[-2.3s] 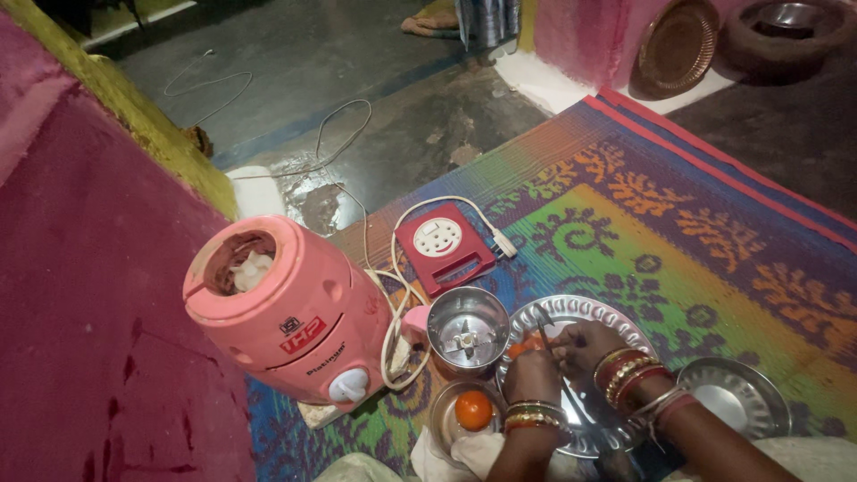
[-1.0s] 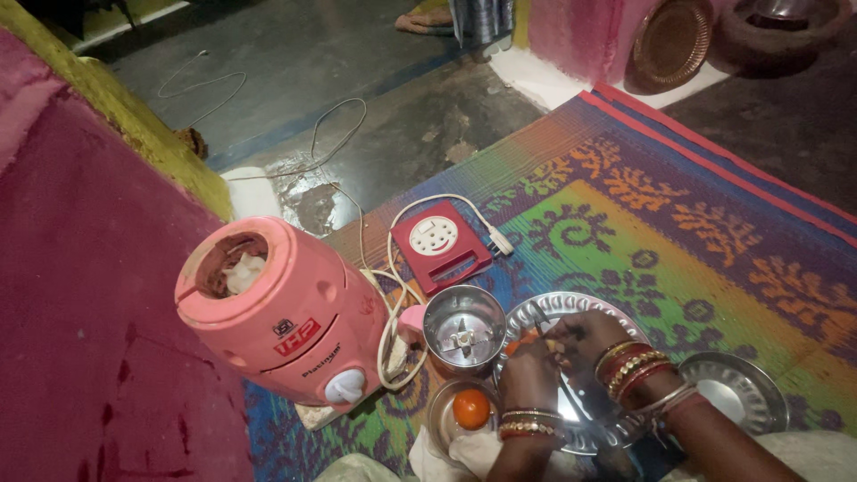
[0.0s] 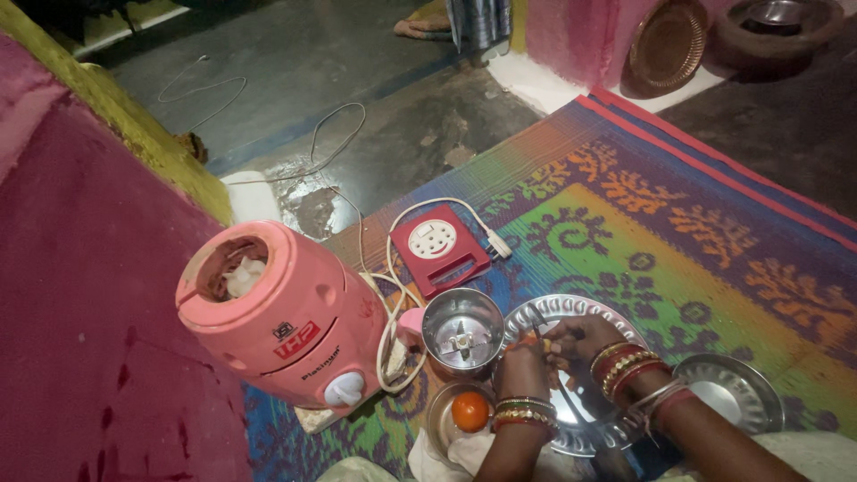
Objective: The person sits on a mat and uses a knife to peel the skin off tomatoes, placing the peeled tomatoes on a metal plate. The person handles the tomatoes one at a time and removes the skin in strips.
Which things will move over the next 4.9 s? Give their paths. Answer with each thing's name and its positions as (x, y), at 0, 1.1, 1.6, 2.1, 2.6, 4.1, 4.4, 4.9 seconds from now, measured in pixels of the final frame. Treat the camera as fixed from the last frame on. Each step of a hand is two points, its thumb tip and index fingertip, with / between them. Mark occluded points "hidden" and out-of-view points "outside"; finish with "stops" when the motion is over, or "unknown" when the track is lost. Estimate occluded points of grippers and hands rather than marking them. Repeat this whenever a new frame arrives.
knife: (541, 344) (543, 345) (544, 344) (545, 341) (544, 348) (521, 346) (518, 342) (530, 355)
cut tomato: (532, 341) (542, 344) (537, 339) (545, 338) (522, 343) (503, 344) (499, 343) (502, 357)
left hand: (537, 341)/(555, 351) (537, 331)/(555, 339) (534, 331)/(547, 329) (533, 339)/(546, 336) (542, 362)/(542, 345) (510, 388)/(513, 369) (508, 389)/(510, 370) (518, 399)/(525, 377)
right hand: (555, 347)/(547, 340) (553, 339)/(547, 335) (552, 338)/(544, 338) (557, 339)/(553, 334) (557, 343)/(553, 339) (543, 388)/(554, 388) (549, 393)/(558, 393) (555, 398)/(565, 401)

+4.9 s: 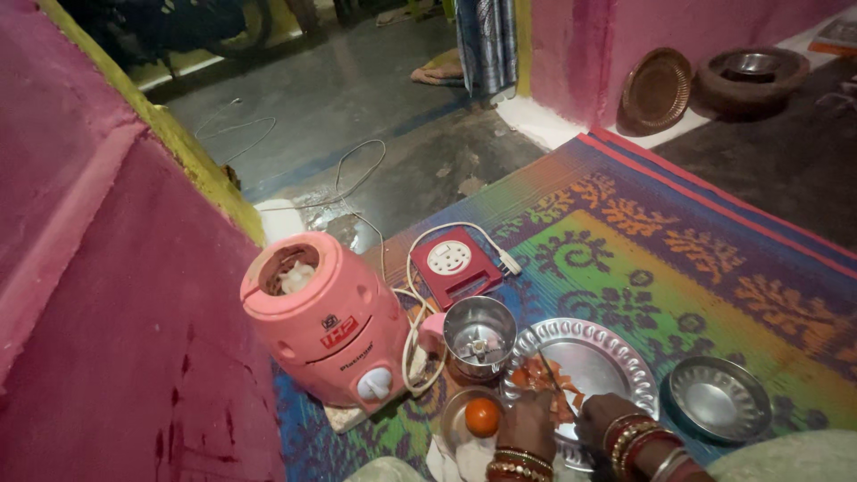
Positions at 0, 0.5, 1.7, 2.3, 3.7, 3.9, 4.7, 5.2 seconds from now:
round red tomato: (482, 416) hidden (554, 402) (569, 394) (567, 386) (561, 366) (559, 375) (556, 371)
left hand: (544, 423)/(551, 399) (499, 414)/(501, 396) (568, 426)/(540, 377) (491, 375)/(483, 384) (580, 420)/(566, 380) (575, 425)/(536, 366) (580, 428)/(544, 371) (583, 431)/(538, 367)
right hand: (580, 421)/(590, 424) (582, 410)/(589, 410) (575, 418)/(557, 381) (569, 418)/(563, 381) (566, 392)/(549, 371) (573, 381)/(551, 343) (562, 373)/(548, 351) (564, 376)/(550, 350)

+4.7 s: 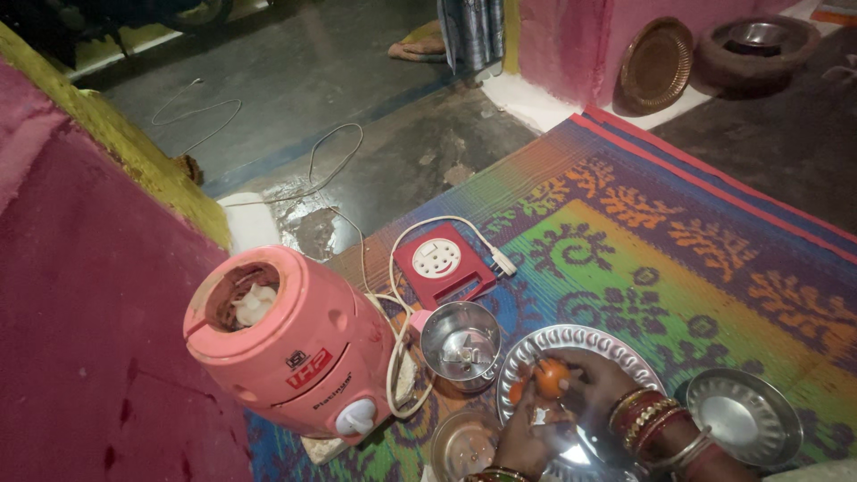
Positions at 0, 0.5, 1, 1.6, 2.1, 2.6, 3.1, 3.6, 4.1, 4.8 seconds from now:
round red tomato: (550, 378) (546, 373) (547, 363) (550, 377) (564, 388) (586, 423) (583, 426) (579, 422) (568, 389) (553, 365)
left hand: (572, 430)/(536, 373) (575, 433)/(529, 369) (556, 426)/(528, 366) (565, 432)/(527, 375) (549, 430)/(534, 386) (550, 435)/(538, 395) (548, 437)/(540, 400) (556, 440)/(557, 407) (564, 432)/(562, 403) (558, 417)/(538, 372)
right hand: (553, 375)/(538, 354) (555, 379)/(541, 353) (559, 371)/(546, 346) (561, 365)/(551, 352) (566, 389)/(565, 373) (595, 396)/(605, 384) (591, 420)/(604, 426) (562, 424)/(586, 421) (564, 403)/(562, 384) (560, 377)/(546, 337)

